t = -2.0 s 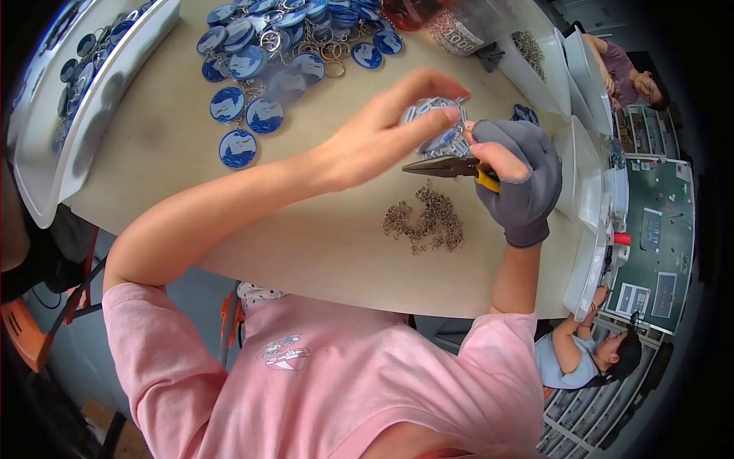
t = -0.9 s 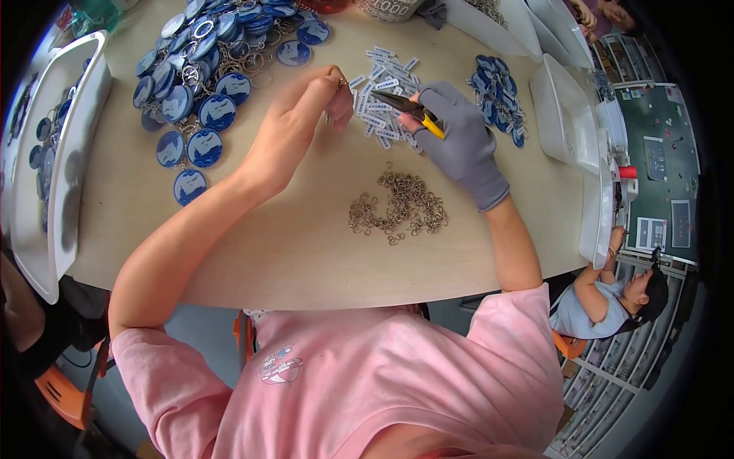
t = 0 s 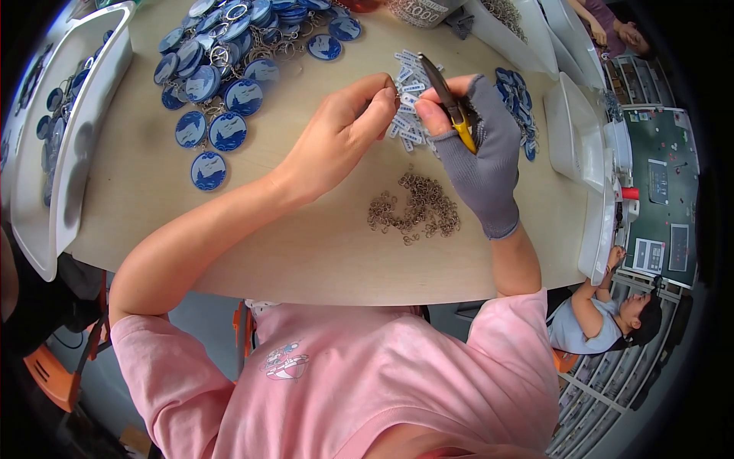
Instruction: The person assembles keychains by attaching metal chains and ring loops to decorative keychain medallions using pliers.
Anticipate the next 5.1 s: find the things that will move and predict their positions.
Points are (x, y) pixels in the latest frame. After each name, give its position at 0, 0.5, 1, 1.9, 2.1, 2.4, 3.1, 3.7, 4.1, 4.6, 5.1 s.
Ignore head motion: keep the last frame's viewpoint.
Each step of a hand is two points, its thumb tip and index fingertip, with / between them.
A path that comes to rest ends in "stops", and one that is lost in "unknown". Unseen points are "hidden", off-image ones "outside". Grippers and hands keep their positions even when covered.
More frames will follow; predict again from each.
yellow-handled pliers: (450, 102) (441, 96) (440, 128) (440, 142) (437, 143) (469, 134) (472, 167) (436, 159) (449, 124) (450, 100) (447, 105)
blue medallion keychain: (392, 96) (392, 97) (396, 112) (398, 123) (397, 125) (407, 129) hidden hidden hidden hidden hidden
blue medallion keychain: (323, 47) (323, 47) (323, 47) (323, 47) (323, 47) (323, 47) (320, 15) (351, 100) (377, 112) (398, 104) (398, 97)
small white label tag: (409, 101) (405, 102) (405, 127) (415, 141) (415, 142) hidden hidden hidden hidden hidden hidden
left hand: (392, 94)/(380, 117) (395, 95)/(379, 120) (394, 103)/(379, 131) (401, 113)/(378, 140) (401, 112)/(381, 141) (413, 106)/(404, 112) (314, 13)/(306, 5) (370, 112)/(390, 81) (360, 111)/(393, 86) (376, 90)/(393, 76) (399, 99)/(395, 82)
right hand: (417, 107)/(435, 94) (416, 105)/(429, 94) (440, 139)/(453, 116) (445, 156)/(450, 124) (447, 158)/(451, 125) (471, 143)/(477, 122) (465, 176)/(470, 160) (422, 176)/(426, 155) (419, 137)/(417, 117) (418, 113)/(424, 84) (419, 115)/(428, 88)

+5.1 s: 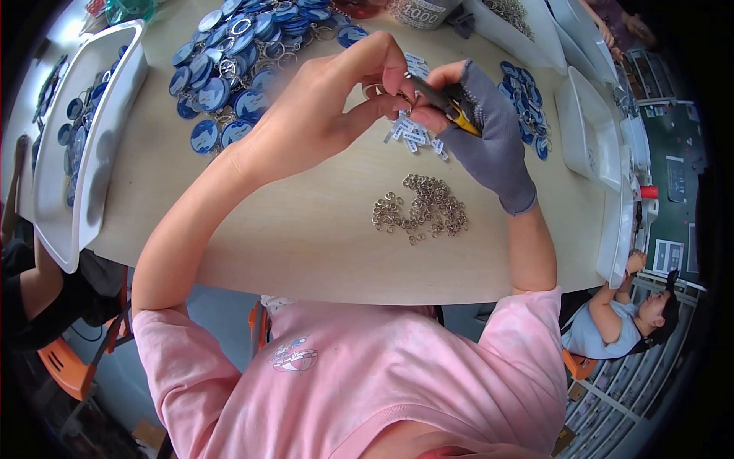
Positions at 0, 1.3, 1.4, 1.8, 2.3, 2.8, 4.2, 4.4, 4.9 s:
yellow-handled pliers: (443, 104) (433, 169) (432, 171) (484, 78) (425, 106) (463, 89) (445, 86) (425, 84) (464, 112)
blue medallion keychain: (392, 99) (406, 143) (405, 144) (374, 117) (363, 107) (370, 115) (378, 121) (378, 122) (381, 128)
small white label tag: hidden hidden hidden hidden hidden hidden (410, 96) (402, 96) (405, 112)
left hand: (395, 101)/(387, 85) (414, 113)/(421, 132) (415, 114)/(418, 133) (382, 81)/(383, 109) (369, 73)/(370, 99) (379, 81)/(379, 108) (391, 93)/(389, 114) (387, 91)/(386, 113) (385, 95)/(385, 121)
right hand: (415, 115)/(424, 89) (430, 141)/(427, 138) (428, 142)/(426, 141) (454, 86)/(466, 74) (429, 113)/(432, 96) (439, 102)/(443, 86) (417, 94)/(427, 94) (413, 97)/(415, 100) (480, 129)/(469, 90)

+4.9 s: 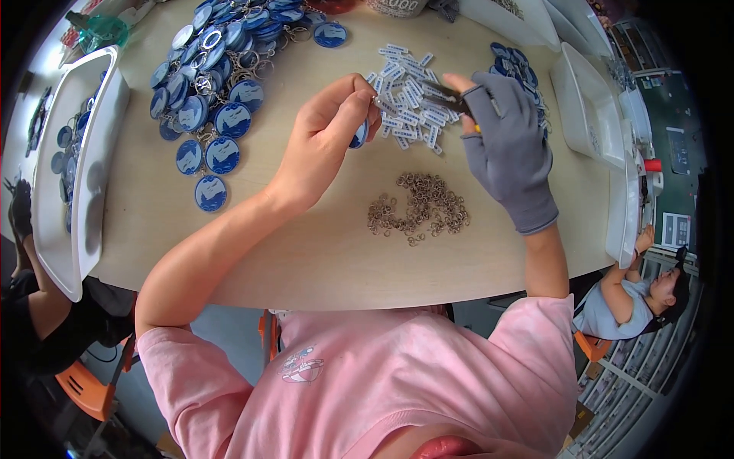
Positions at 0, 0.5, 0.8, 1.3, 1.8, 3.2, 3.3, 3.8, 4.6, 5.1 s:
yellow-handled pliers: (452, 101) (425, 124) (424, 127) (423, 136) (429, 133) (437, 155) (437, 155) (436, 155) (438, 142) (437, 143)
blue medallion keychain: (360, 132) (367, 147) (366, 150) (365, 154) (368, 147) (359, 165) (358, 167) (363, 166) (368, 133) (375, 131)
small white label tag: (387, 109) (396, 129) (398, 138) (399, 143) (400, 136) (403, 155) (403, 158) hidden hidden hidden
left hand: (363, 94)/(367, 122) (376, 106)/(371, 137) (378, 109)/(373, 140) (378, 116)/(374, 144) (378, 109)/(374, 138) (389, 128)/(368, 158) (391, 131)/(372, 159) (399, 134)/(383, 157) (397, 134)/(396, 122) (375, 131)/(392, 110)
right hand: (470, 117)/(454, 77) (435, 139)/(430, 100) (430, 142)/(431, 104) (435, 148)/(433, 120) (438, 152)/(447, 125) (442, 169)/(450, 142) (442, 170)/(450, 143) (447, 170)/(450, 146) (439, 161)/(448, 136) (438, 159)/(447, 138)

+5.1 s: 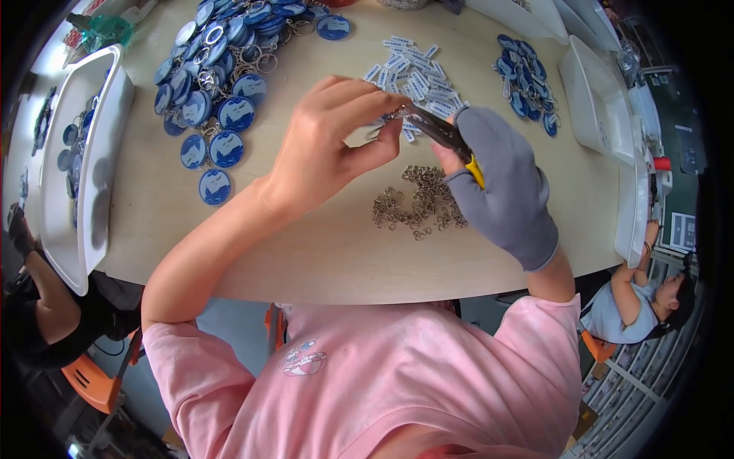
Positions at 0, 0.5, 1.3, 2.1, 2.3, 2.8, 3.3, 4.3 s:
yellow-handled pliers: (446, 137) (450, 126) (442, 135) (435, 135) (449, 130) (448, 131) (441, 142) (418, 141)
blue medallion keychain: (382, 123) (383, 133) (386, 123) (384, 114) (374, 124) (384, 136) (381, 143) hidden
left hand: (382, 123)/(399, 101) (396, 144)/(407, 124) (381, 128)/(399, 107) (387, 119)/(398, 94) (390, 126)/(403, 102) (401, 147)/(409, 131) (390, 152)/(402, 143) (391, 146)/(388, 136)
right hand: (447, 153)/(456, 131) (457, 140)/(453, 102) (447, 154)/(461, 131) (435, 157)/(447, 135) (461, 149)/(451, 113) (472, 134)/(451, 104) (466, 148)/(452, 125) (424, 150)/(424, 126)

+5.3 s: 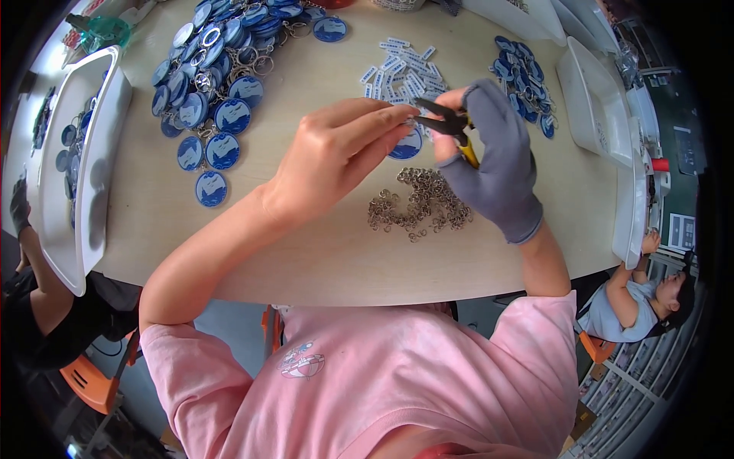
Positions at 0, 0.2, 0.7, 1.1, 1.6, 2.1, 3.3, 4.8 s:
yellow-handled pliers: (451, 124) (464, 123) (443, 128) (433, 139) (429, 140) (429, 146) (554, 109) (400, 197)
blue medallion keychain: (405, 142) (405, 140) (403, 149) (385, 161) (379, 161) (382, 166) hidden hidden
blue medallion keychain: (330, 29) (330, 29) (330, 29) (330, 29) (330, 29) (330, 29) hidden (344, 63)
left hand: (398, 136)/(408, 113) (399, 136)/(408, 109) (394, 137)/(410, 115) (387, 148)/(399, 130) (389, 153)/(394, 137) (389, 154)/(399, 137) (356, 36)/(341, 7) (333, 45)/(355, 38)
right hand: (441, 137)/(449, 112) (464, 141)/(462, 108) (456, 139)/(448, 104) (455, 146)/(444, 114) (452, 150)/(441, 118) (450, 156)/(436, 124) (550, 130)/(547, 98) (421, 199)/(408, 183)

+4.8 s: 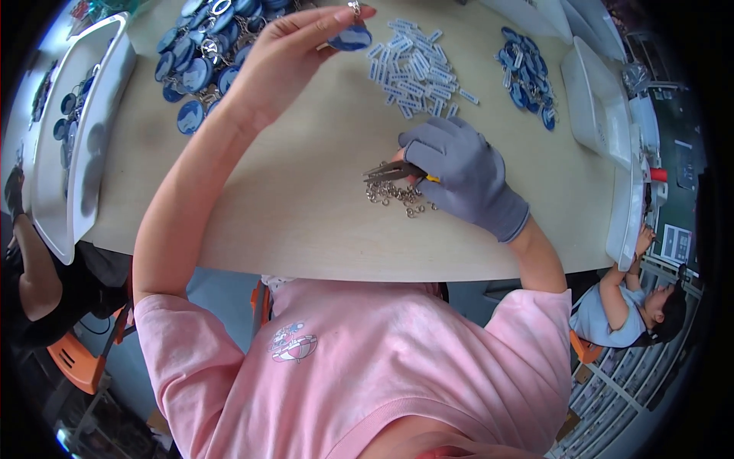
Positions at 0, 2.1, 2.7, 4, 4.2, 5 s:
yellow-handled pliers: (398, 171) (456, 60) (461, 65) (479, 78) (473, 75) (503, 85)
blue medallion keychain: (350, 37) (398, 99) (403, 90) (408, 84) (404, 85) (400, 93)
small metal jump ring: hidden (425, 68) (427, 64) (437, 68) (429, 71) (454, 71)
left hand: (340, 16)/(363, 12) (413, 77)/(422, 55) (404, 73)/(416, 47) (408, 59)/(427, 42) (404, 57)/(422, 43) (400, 64)/(409, 58)
right hand: (419, 175)/(407, 157) (431, 65)/(429, 71) (430, 70)/(429, 74) (438, 71)/(445, 71) (433, 70)/(437, 70) (458, 67)/(462, 73)

